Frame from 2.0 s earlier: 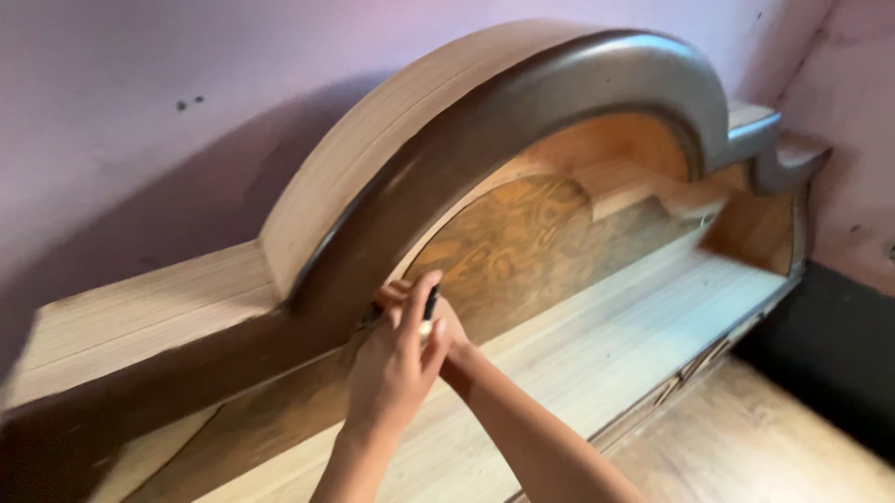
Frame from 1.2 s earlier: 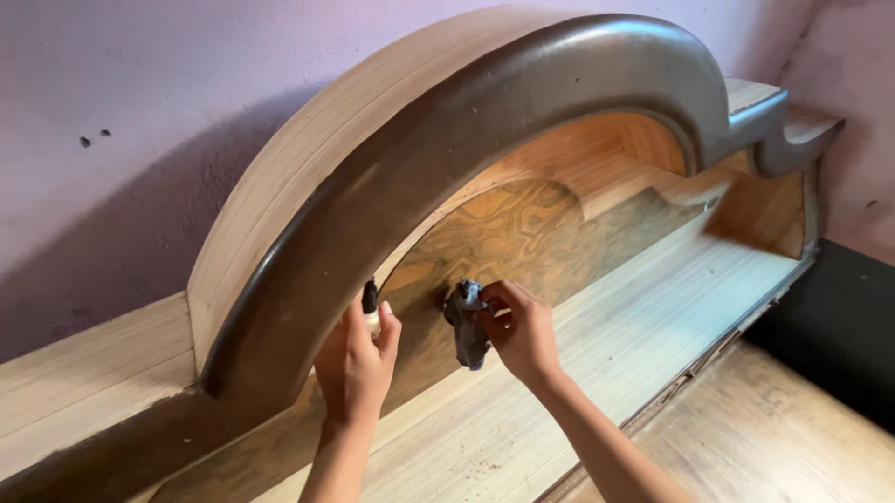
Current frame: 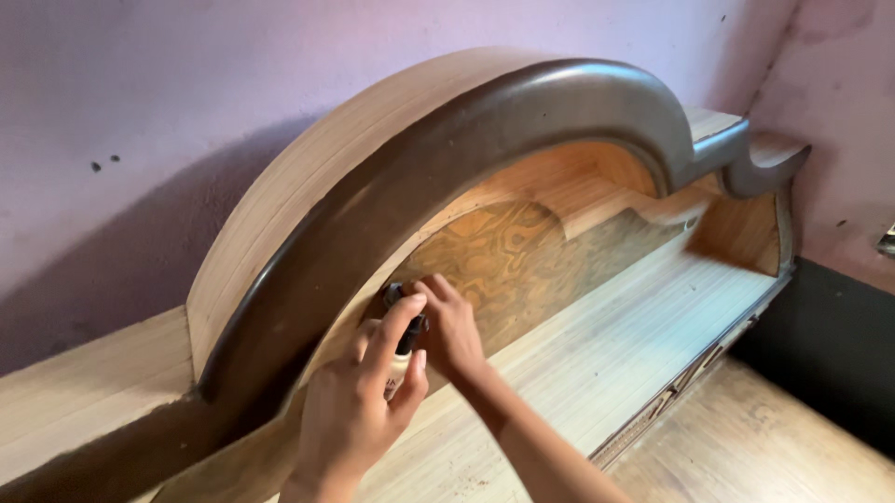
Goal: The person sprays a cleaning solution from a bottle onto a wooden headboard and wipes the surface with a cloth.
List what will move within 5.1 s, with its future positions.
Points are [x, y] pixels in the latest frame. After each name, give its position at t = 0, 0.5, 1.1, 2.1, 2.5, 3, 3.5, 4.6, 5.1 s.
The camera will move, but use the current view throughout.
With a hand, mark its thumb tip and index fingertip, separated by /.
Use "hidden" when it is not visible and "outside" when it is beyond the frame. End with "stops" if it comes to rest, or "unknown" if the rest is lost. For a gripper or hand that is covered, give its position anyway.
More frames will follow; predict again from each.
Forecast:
small clear spray bottle with black pump: [397, 369] [403, 361] [361, 378] [342, 400] [313, 402] [309, 400] [303, 391] [306, 396] [293, 397]
frayed blue-grey cloth: [397, 298] [413, 272] hidden [380, 293] [383, 277] [417, 227] [407, 235] [359, 308] [409, 245]
left hand: [416, 356]/[412, 304] [418, 351]/[418, 299] [382, 352]/[364, 300] [372, 375]/[363, 310] [347, 380]/[338, 315] [344, 381]/[338, 315] [339, 382]/[333, 311] [341, 386]/[334, 310] [330, 393]/[328, 318]
right hand: [405, 317]/[400, 295] [413, 280]/[406, 258] [367, 305]/[356, 280] [377, 291]/[379, 273] [379, 244]/[360, 244] [398, 209]/[394, 211] [396, 198]/[380, 210] [361, 274]/[344, 279] [403, 204]/[386, 215]

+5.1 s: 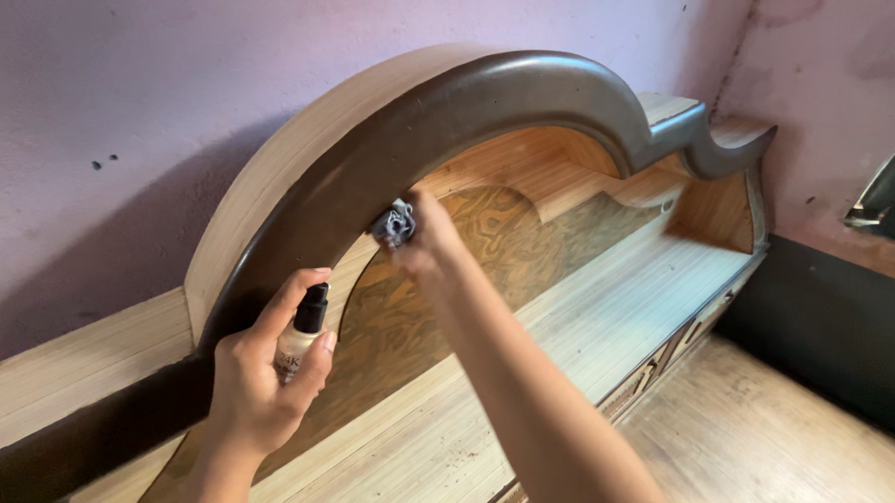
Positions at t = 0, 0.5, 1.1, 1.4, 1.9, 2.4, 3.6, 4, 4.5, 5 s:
small clear spray bottle with black pump: [296, 341] [249, 357] [211, 370] [208, 382] outside outside outside outside outside outside
frayed blue-grey cloth: [396, 224] [347, 311] [315, 362] [344, 347] [353, 332] [281, 410] outside outside outside outside
left hand: [328, 338]/[323, 275] [283, 348]/[271, 280] [244, 374]/[255, 298] [238, 397]/[257, 311] outside/[93, 452] outside outside outside outside outside
right hand: [388, 187]/[374, 197] [337, 277]/[320, 274] [322, 335]/[302, 338] [351, 329]/[332, 330] [351, 316]/[340, 318] [292, 371]/[276, 375] outside outside outside outside

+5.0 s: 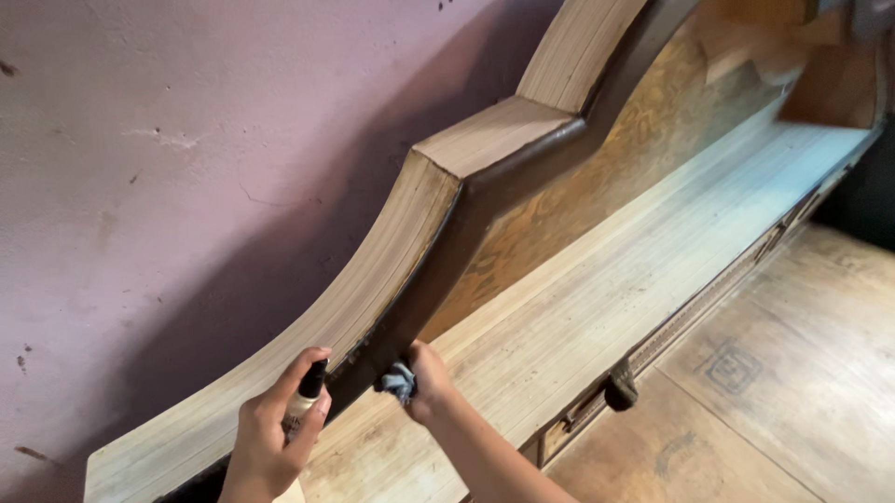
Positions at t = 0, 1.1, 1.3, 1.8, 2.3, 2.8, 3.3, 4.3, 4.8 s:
small clear spray bottle with black pump: [299, 409] [258, 426] [217, 428] [205, 430] stops
frayed blue-grey cloth: [399, 380] [309, 463] [309, 455] [287, 480] [275, 482] [295, 473] [296, 471] [297, 484] [387, 393]
left hand: [324, 397]/[325, 351] [281, 420]/[293, 395] [239, 413]/[253, 396] [223, 411]/[236, 404] [220, 409]/[233, 408] [217, 411]/[232, 411] [221, 407]/[236, 413] [222, 411]/[235, 415] [223, 414]/[236, 415]
right hand: [391, 351]/[372, 356] [308, 415]/[293, 422] [303, 403]/[288, 411] [284, 421]/[274, 429] [274, 428]/[263, 433] [297, 412]/[283, 428] [290, 421]/[279, 434] [292, 424]/[284, 426] [375, 355]/[365, 374]

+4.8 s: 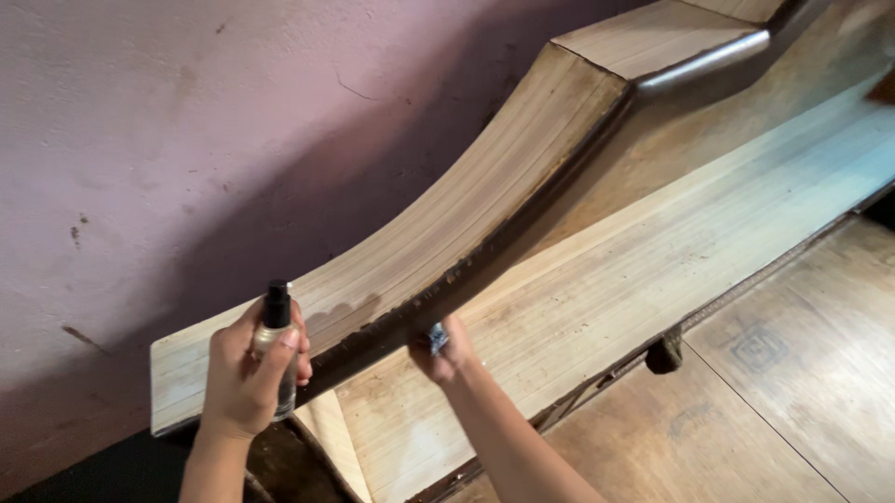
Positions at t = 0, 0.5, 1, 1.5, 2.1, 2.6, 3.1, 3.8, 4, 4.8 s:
small clear spray bottle with black pump: [274, 348] [271, 343] [373, 273] [370, 278] [373, 279] [369, 280] [443, 353] [456, 360] [454, 361] [447, 298]
frayed blue-grey cloth: [435, 337] [406, 352] [375, 373] [391, 365] [380, 376] [448, 324] [476, 341] [482, 344] [479, 343] [486, 298]
left hand: [297, 329]/[304, 333] [296, 325]/[301, 326] [388, 255]/[391, 260] [393, 259]/[393, 263] [392, 258]/[393, 264] [390, 263]/[376, 232] [463, 354]/[473, 295] [478, 352]/[482, 303] [476, 355]/[480, 303] [470, 305]/[479, 255]
right hand: [426, 296]/[414, 314] [400, 305]/[388, 318] [378, 328]/[369, 332] [390, 301]/[374, 317] [384, 315]/[368, 323] [446, 289]/[437, 289] [479, 324]/[476, 327] [491, 327]/[488, 333] [490, 325]/[486, 328] [499, 274]/[487, 253]

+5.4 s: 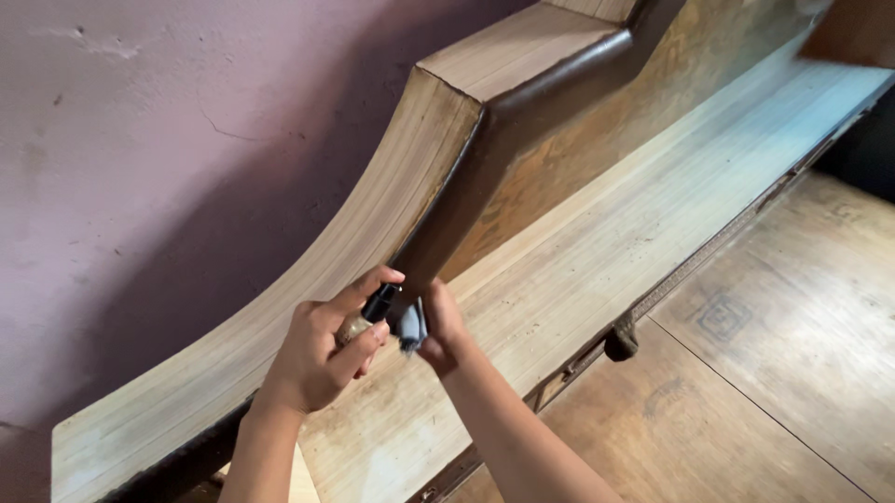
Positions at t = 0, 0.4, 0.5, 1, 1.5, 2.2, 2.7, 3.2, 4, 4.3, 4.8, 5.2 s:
small clear spray bottle with black pump: [357, 330] [356, 333] [356, 335] [355, 336] [392, 372] [393, 374] [383, 336] [367, 317] [375, 312] [369, 310] stops
frayed blue-grey cloth: [410, 324] [400, 363] [427, 352] [441, 365] [432, 368] [432, 377] [422, 352] [406, 320] [379, 361] [445, 272] [348, 386] [342, 385]
left hand: [380, 332]/[397, 279] [380, 334]/[395, 280] [382, 333]/[395, 282] [384, 336]/[395, 282] [410, 367]/[419, 316] [412, 367]/[418, 312] [403, 333]/[414, 279] [389, 311]/[406, 258] [393, 312]/[407, 258] [388, 310]/[405, 260] [385, 310]/[394, 261] [382, 311]/[392, 259]
right hand: [404, 283]/[384, 294] [406, 324]/[393, 310] [420, 317]/[404, 306] [450, 323]/[405, 315] [447, 330]/[422, 339] [447, 336]/[417, 348] [434, 314]/[405, 320] [415, 272]/[388, 276] [388, 308]/[372, 317] [434, 233]/[418, 242] [361, 319]/[341, 324] [349, 329]/[337, 339]

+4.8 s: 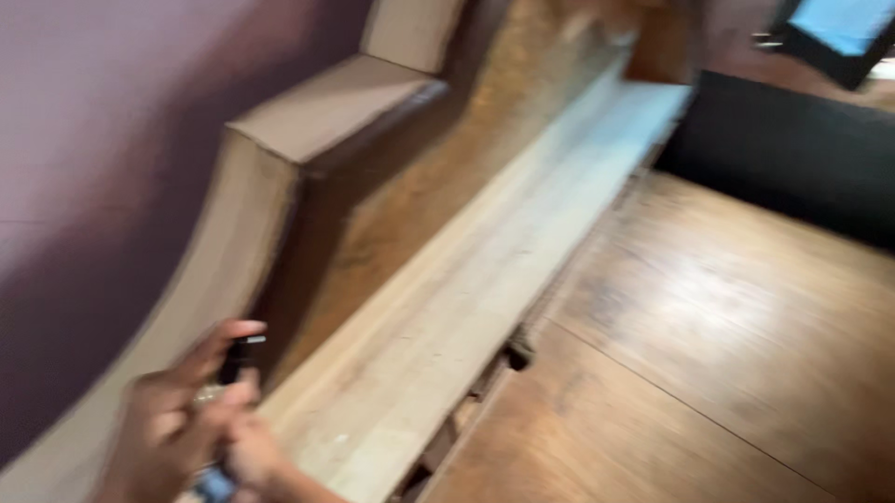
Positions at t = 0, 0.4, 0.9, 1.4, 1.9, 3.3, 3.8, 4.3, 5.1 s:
small clear spray bottle with black pump: [213, 397] [203, 402] [184, 427] [186, 411] [185, 412] [188, 406] [183, 412] [181, 410] [164, 418]
frayed blue-grey cloth: [213, 483] [207, 484] [256, 422] [273, 400] [281, 386] [251, 438] [278, 378] [299, 356] [277, 398]
left hand: [230, 392]/[236, 333] [225, 395]/[233, 331] [217, 411]/[223, 339] [212, 396]/[229, 332] [212, 397]/[223, 333] [211, 394]/[227, 328] [204, 400]/[217, 331] [202, 400]/[219, 331] [191, 399]/[199, 331]
right hand: [222, 399]/[198, 410] [209, 413]/[196, 428] [247, 358]/[222, 376] [261, 348]/[239, 359] [262, 327]/[246, 338] [234, 375]/[223, 387] [265, 338]/[249, 348] [289, 314]/[271, 317] [267, 350]/[248, 358]

